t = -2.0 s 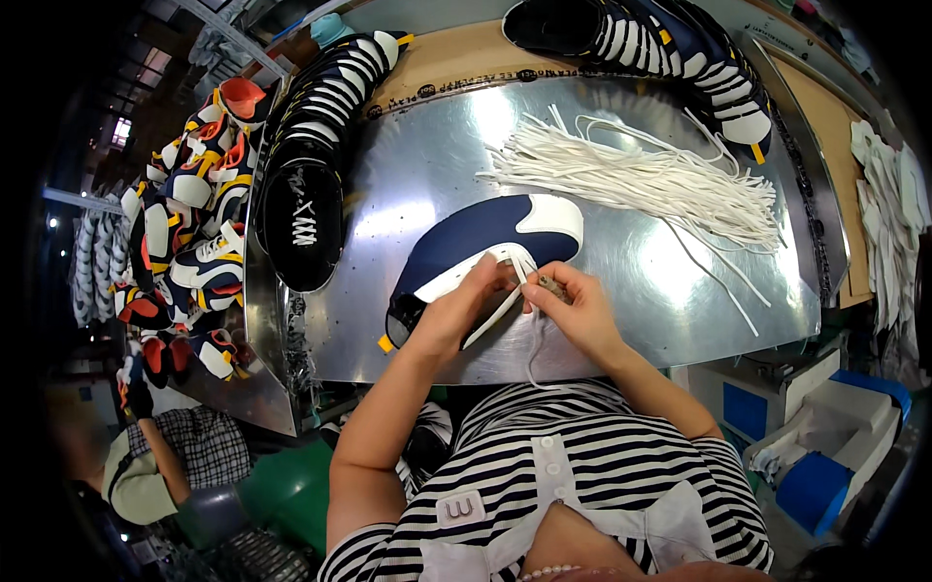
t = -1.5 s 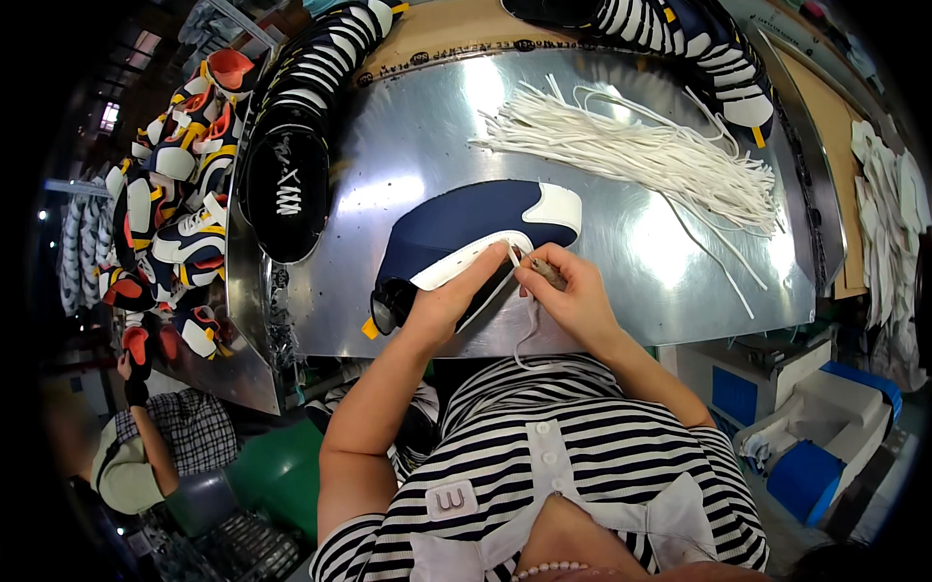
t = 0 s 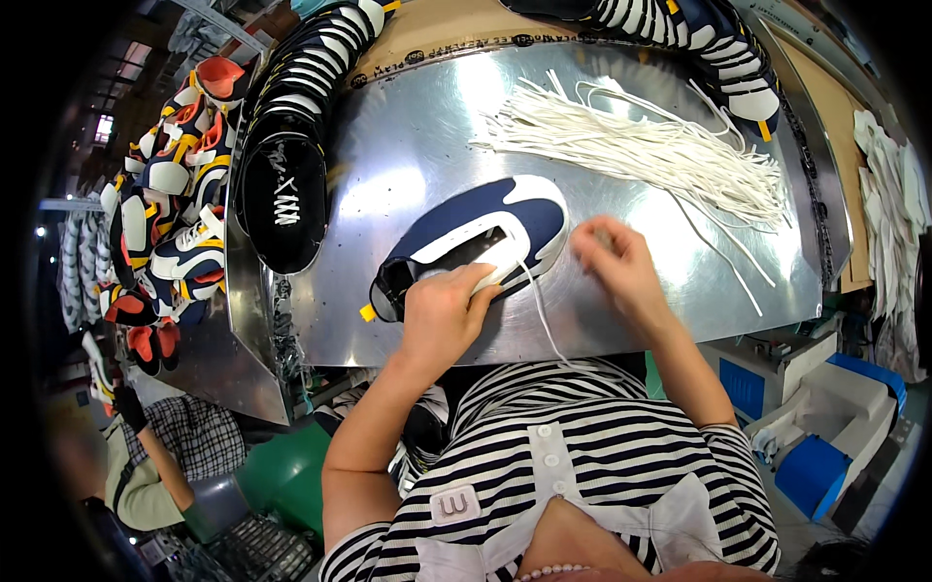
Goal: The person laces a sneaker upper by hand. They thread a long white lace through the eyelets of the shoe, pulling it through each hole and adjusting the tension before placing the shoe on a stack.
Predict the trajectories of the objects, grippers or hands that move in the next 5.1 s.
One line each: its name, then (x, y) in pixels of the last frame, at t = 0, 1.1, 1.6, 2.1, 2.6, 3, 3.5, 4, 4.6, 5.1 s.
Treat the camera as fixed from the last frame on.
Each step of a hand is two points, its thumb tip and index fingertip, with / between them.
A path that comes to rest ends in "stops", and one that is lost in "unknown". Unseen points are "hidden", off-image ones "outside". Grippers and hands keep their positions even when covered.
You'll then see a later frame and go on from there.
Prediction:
navy and white sneaker upper: (469, 244) (491, 248) (504, 242) (509, 251) (495, 235) (491, 249) (501, 248) (530, 253) (560, 261) (546, 259)
white shoelace: (539, 303) (558, 268) (554, 255) (550, 227) (562, 317) (544, 314) (552, 319) (410, 250) (572, 264) (569, 272)
small lacing awl: (601, 240) (581, 215) (590, 284) (606, 252) (621, 221) (603, 225) (610, 230) (648, 244) (628, 234) (587, 259)
left hand: (498, 294)/(488, 272) (539, 274)/(526, 261) (537, 259)/(518, 264) (542, 285)/(553, 258) (516, 283)/(514, 264) (538, 279)/(536, 283) (519, 265)/(518, 252) (255, 247)/(253, 246) (576, 262)/(573, 250) (556, 251)/(553, 237)
right hand: (569, 241)/(572, 238) (544, 220)/(542, 211) (573, 279)/(575, 275) (545, 274)/(555, 260) (585, 239)/(600, 213) (560, 244)/(582, 210) (575, 240)/(592, 217) (624, 246)/(635, 227) (602, 231)/(594, 207) (567, 264)/(565, 250)

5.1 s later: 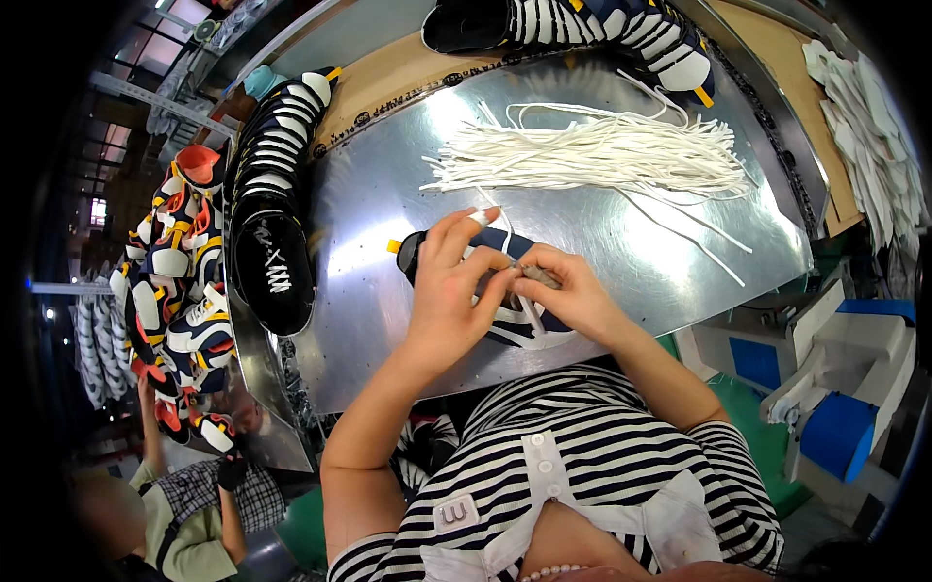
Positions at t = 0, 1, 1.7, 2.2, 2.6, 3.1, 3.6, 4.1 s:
navy and white sneaker upper: (495, 284) (510, 287) (509, 290) (505, 286) (497, 291) (502, 281) (508, 266) (507, 264)
white shoelace: (521, 291) (539, 308) (544, 311) (532, 305) (538, 304) (515, 292) (539, 264) (536, 261)
small lacing awl: (539, 275) (569, 298) (567, 296) hidden hidden hidden (552, 308) (538, 299)
left hand: (504, 274)/(498, 263) (523, 283)/(523, 300) (524, 296)/(516, 294) (521, 305)/(524, 296) (525, 292)/(517, 281) (428, 343)/(421, 325) (519, 305)/(501, 288) (525, 315)/(516, 297)
right hand: (519, 284)/(517, 271) (546, 302)/(549, 292) (559, 297)/(566, 295) (534, 294)/(542, 277) (540, 258)/(537, 242) (545, 236)/(551, 222) (554, 317)/(554, 298) (537, 307)/(544, 290)

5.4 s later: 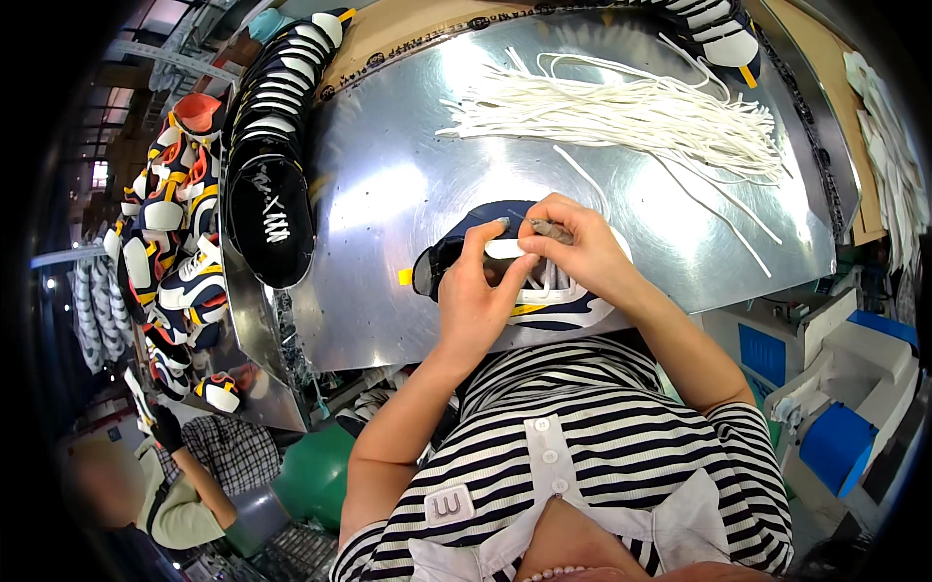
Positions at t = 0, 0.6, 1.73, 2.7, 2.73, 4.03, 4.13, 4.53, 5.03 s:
navy and white sneaker upper: (517, 262) (535, 253) (532, 245) (534, 205) (535, 199) (510, 211) (509, 212) (512, 213) (512, 232)
white shoelace: (546, 279) (542, 284) (539, 276) (580, 245) (581, 247) (546, 216) (544, 217) (549, 214) (554, 240)
small lacing awl: (549, 230) hidden hidden hidden hidden (582, 207) (577, 209) (594, 268) (576, 257)
left hand: (533, 263)/(500, 230) (528, 275)/(515, 238) (520, 269)/(506, 232) (546, 262)/(534, 246) (545, 256)/(533, 240) (536, 254)/(523, 235) (538, 254)/(522, 234) (538, 252)/(520, 236) (541, 276)/(533, 267)
right hand: (527, 241)/(528, 234) (540, 265)/(549, 240) (548, 265)/(557, 240) (609, 295)/(607, 283) (603, 317)/(599, 303) (555, 212)/(555, 202) (552, 213)/(553, 201) (575, 264)/(582, 255) (551, 257)/(561, 254)

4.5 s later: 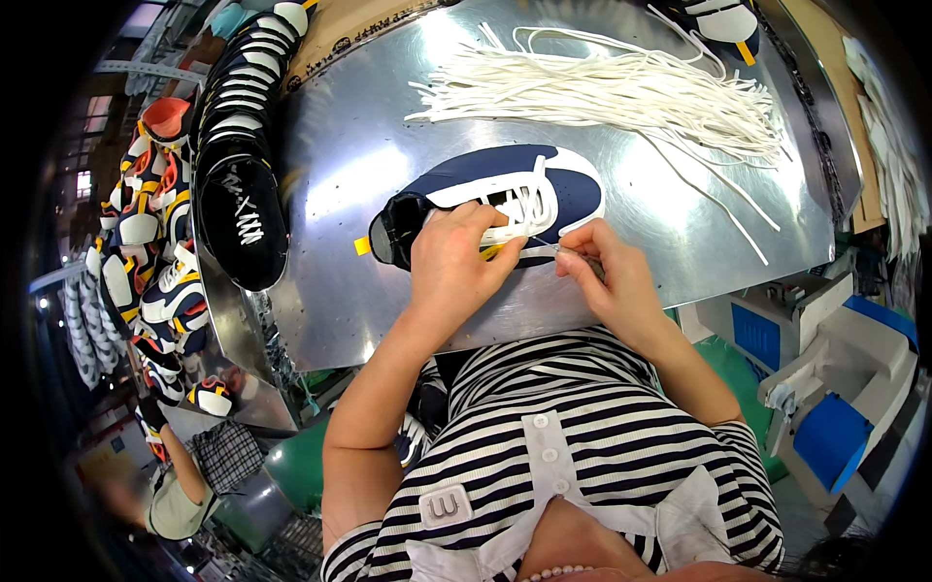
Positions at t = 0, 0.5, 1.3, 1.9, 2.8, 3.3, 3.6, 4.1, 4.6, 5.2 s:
navy and white sneaker upper: (489, 201) (489, 222) (482, 226) (470, 250) (476, 243) (495, 247) (496, 238) (499, 232) (498, 225) (492, 224)
white shoelace: (530, 201) (536, 229) (521, 266) (507, 256) (505, 268) (526, 271) (524, 256) (510, 259) (518, 235) (521, 226)
small lacing awl: (580, 259) (559, 248) (524, 231) (544, 210) hidden hidden (552, 219) (568, 256) (584, 295) (555, 264)
left hand: (518, 242)/(499, 226) (523, 268)/(513, 260) (512, 276)/(513, 266) (486, 254)/(446, 212) (488, 255)/(467, 224) (492, 254)/(471, 220) (499, 236)/(473, 198) (502, 242)/(485, 202) (478, 255)/(459, 209) (487, 273)/(481, 255)
right hand: (559, 255)/(566, 245) (533, 247)/(544, 243) (518, 234)/(513, 214) (511, 222)/(515, 208) (509, 250)/(517, 229) (560, 272)/(566, 256) (545, 223)/(545, 205) (525, 244)/(513, 234) (548, 295)/(539, 281) (524, 263)/(531, 255)

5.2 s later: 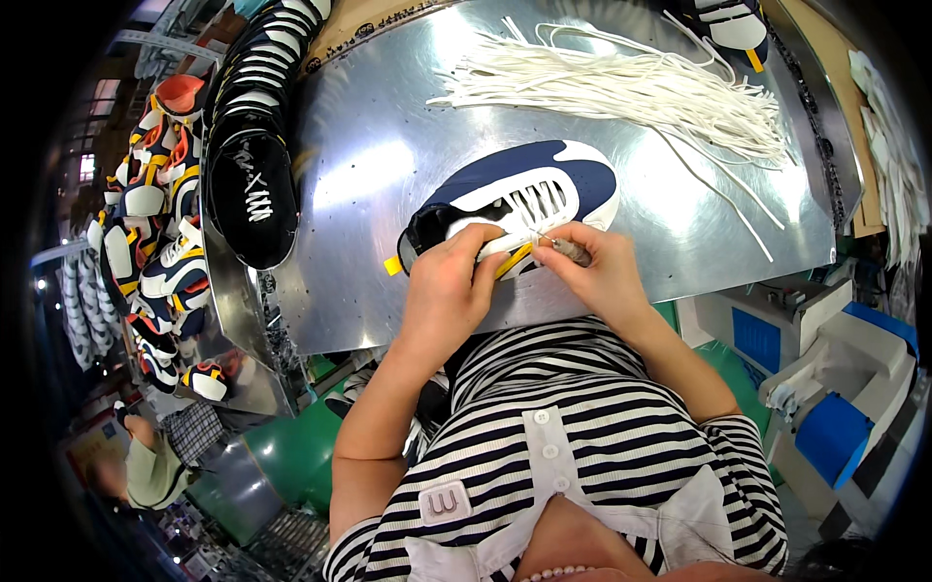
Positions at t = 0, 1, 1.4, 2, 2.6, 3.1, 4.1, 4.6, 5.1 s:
navy and white sneaker upper: (508, 207) (510, 204) (507, 216) (522, 231) (263, 309) (243, 178) stops
white shoelace: (536, 211) (536, 203) (537, 216) (555, 237) (324, 188) (246, 180) stops
small lacing awl: (568, 250) (561, 251) (594, 234) hidden hidden hidden hidden hidden hidden
long stack of unlaced sneaker uppers: (728, 22) (728, 22) (728, 22) (728, 22) (728, 22) (728, 22) outside outside outside
navy and white sneaker upper: hidden hidden hidden hidden hidden hidden outside (348, 109) (329, 187)
left hand: (502, 255)/(496, 237) (523, 250)/(508, 226) (520, 264)/(515, 240) (468, 321)/(437, 298) (296, 256)/(275, 242) (284, 113)/(267, 116) outside (440, 44)/(422, 36) (368, 94)/(372, 90)
right hand: (538, 248)/(544, 241) (547, 256)/(555, 247) (579, 238)/(584, 233) (573, 190)/(571, 175) (539, 171)/(528, 171) (585, 150)/(577, 146) outside outside (544, 55)/(548, 51)

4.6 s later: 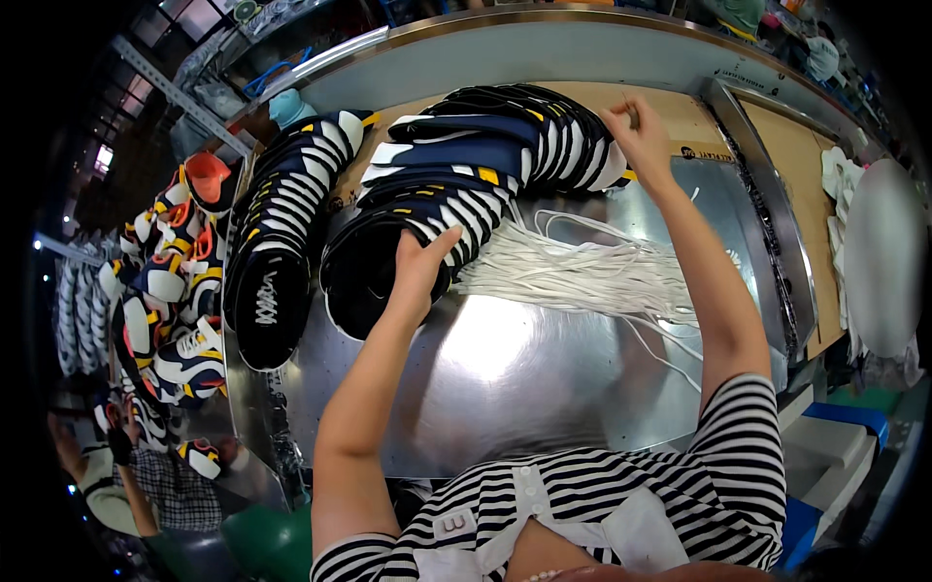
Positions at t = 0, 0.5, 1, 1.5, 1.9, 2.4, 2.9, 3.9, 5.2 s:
small lacing awl: hidden hidden hidden hidden hidden hidden hidden (530, 399) (525, 435)
small bunch of nested sneaker uppers: hidden (390, 289) (426, 276) stops
small bunch of nested sneaker uppers: hidden (362, 323) (342, 330) (349, 358) (376, 372) (393, 403) stops
navy and white sneaker upper: (373, 276) (351, 342) (333, 342) (338, 358) (363, 366) (368, 394) (488, 454) (462, 422) (458, 433)
white shoelace: hidden (549, 239) (621, 379) (651, 538) (539, 463) (482, 387) (576, 470) (500, 391) (494, 443)
left hand: (457, 231)/(441, 209) (394, 275)/(393, 258) (379, 266)/(366, 256) (380, 292)/(370, 276) (401, 323)/(400, 299) (389, 410)/(376, 382) (405, 449)/(397, 424) (459, 392)/(491, 392) (483, 431)/(492, 424)
right hand: (599, 120)/(611, 117) (543, 241)/(547, 236) (641, 370)/(638, 363) (714, 450)/(710, 453) (504, 409)/(499, 405) (453, 325)/(450, 321) (597, 451)/(594, 453) (503, 400)/(499, 402) (510, 439)/(514, 427)

